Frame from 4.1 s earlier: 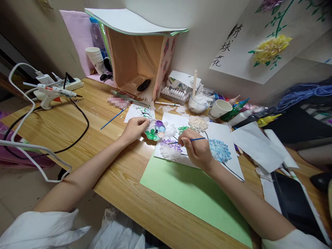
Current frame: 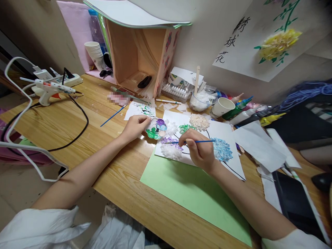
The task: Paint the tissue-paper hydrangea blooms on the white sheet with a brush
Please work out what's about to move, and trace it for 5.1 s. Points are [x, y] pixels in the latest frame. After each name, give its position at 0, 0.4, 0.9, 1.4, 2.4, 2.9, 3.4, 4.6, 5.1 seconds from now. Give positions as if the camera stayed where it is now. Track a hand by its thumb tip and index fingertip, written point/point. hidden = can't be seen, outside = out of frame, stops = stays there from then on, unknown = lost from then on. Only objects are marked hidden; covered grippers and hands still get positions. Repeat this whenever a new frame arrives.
blue paintbrush: [190, 142] [186, 144] [194, 134] [185, 132] [193, 138] [190, 137] [188, 138] [188, 138] [193, 133]
right hand: [188, 140]/[180, 147] [185, 142]/[178, 149] [196, 133]/[183, 136] [185, 132]/[175, 133] [193, 134]/[181, 144] [191, 134]/[181, 144] [188, 134]/[178, 144] [186, 135]/[178, 144] [192, 132]/[181, 136]

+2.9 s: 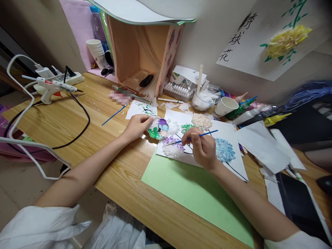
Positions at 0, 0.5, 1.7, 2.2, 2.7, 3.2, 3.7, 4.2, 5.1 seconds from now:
blue paintbrush: [193, 137] [191, 138] [190, 138] [196, 133] [187, 132] [192, 143] [194, 142] [188, 143] [206, 135]
right hand: [194, 133]/[184, 144] [191, 134]/[180, 144] [188, 134]/[181, 144] [195, 131]/[183, 135] [188, 130]/[178, 132] [191, 141]/[181, 149] [192, 140]/[183, 150] [187, 140]/[180, 149] [204, 131]/[188, 137]

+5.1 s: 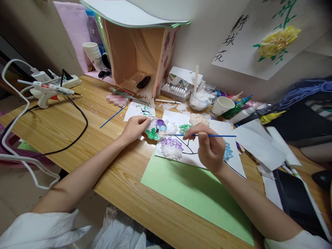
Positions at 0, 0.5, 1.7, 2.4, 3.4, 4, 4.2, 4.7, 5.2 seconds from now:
blue paintbrush: [202, 136] [241, 144] [216, 164] [198, 153] [194, 151] [203, 149] [213, 153] [204, 156] [206, 157]
flower-shaped paint palette: [156, 129] [148, 119] [160, 124] [165, 126] [168, 133] [164, 127] [158, 121] stops
left hand: [153, 120]/[147, 128] [144, 113]/[142, 118] [155, 120]/[151, 122] [160, 123]/[157, 125] [163, 127]/[160, 131] [160, 123]/[156, 125] [153, 117]/[149, 119] stops
right hand: [200, 132]/[185, 138] [237, 140]/[227, 140] [214, 165]/[200, 154] [194, 153]/[188, 147] [192, 154]/[184, 144] [202, 152]/[196, 146] [208, 150]/[204, 152] [201, 153]/[195, 157] [201, 154]/[196, 157]

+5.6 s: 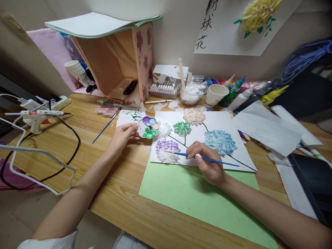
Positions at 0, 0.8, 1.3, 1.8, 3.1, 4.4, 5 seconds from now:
blue paintbrush: [200, 158] [201, 157] [199, 157] [194, 146] [200, 153] [207, 157] [217, 161]
flower-shaped paint palette: [148, 127] [148, 128] [148, 128] [152, 132] [145, 127] [132, 128] [132, 130]
left hand: [141, 125]/[140, 128] [141, 125]/[140, 128] [141, 125]/[140, 128] [145, 128]/[144, 131] [138, 125]/[137, 126] [124, 123]/[126, 125] [152, 119]/[153, 119]
right hand: [196, 155]/[190, 161] [197, 153]/[189, 159] [197, 153]/[190, 161] [194, 149]/[183, 144] [193, 153]/[185, 154] [200, 156]/[190, 157] [211, 160]/[202, 160]

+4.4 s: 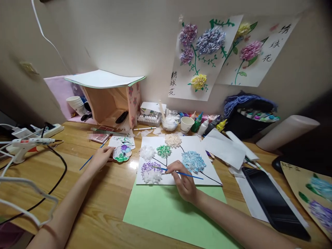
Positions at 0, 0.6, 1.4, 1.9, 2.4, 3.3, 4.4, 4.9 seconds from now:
blue paintbrush: [179, 173] [185, 175] [184, 177] [184, 179] [184, 180] [181, 179] stops
left hand: [116, 148]/[117, 150] [140, 144]/[141, 144] [142, 123]/[147, 123] [144, 131]/[149, 125] [149, 141]/[146, 137] [150, 132]/[148, 131] stops
right hand: [175, 172]/[167, 174] [182, 175]/[175, 175] [182, 178]/[176, 179] [180, 179]/[175, 180] stops

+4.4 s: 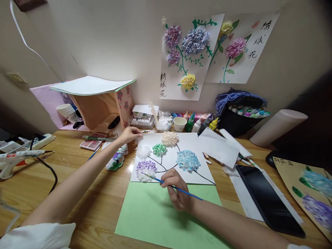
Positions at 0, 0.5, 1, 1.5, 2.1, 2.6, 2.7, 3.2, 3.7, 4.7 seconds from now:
blue paintbrush: [171, 186] [171, 187] [171, 186] [173, 187] [178, 187] [168, 170] [167, 169] [162, 169] [163, 170] [171, 174]
flower-shaped paint palette: [115, 162] [115, 162] [115, 162] [115, 162] [117, 162] [134, 161] [139, 161] [142, 166] [140, 165] [128, 151]
left hand: [145, 136]/[142, 136] [144, 136]/[141, 136] [145, 137]/[143, 137] [108, 150]/[104, 153] [111, 162]/[105, 167] [124, 160]/[120, 163] [129, 160]/[124, 164] [131, 165]/[127, 169] [130, 165]/[127, 169] [118, 155]/[116, 160]
right hand: [170, 186]/[162, 187] [169, 187]/[162, 189] [169, 187]/[162, 188] [170, 187]/[163, 188] [171, 185]/[165, 186] [170, 174]/[161, 168] [169, 174]/[160, 168] [164, 172]/[154, 167] [165, 174]/[156, 169] [168, 173]/[163, 176]

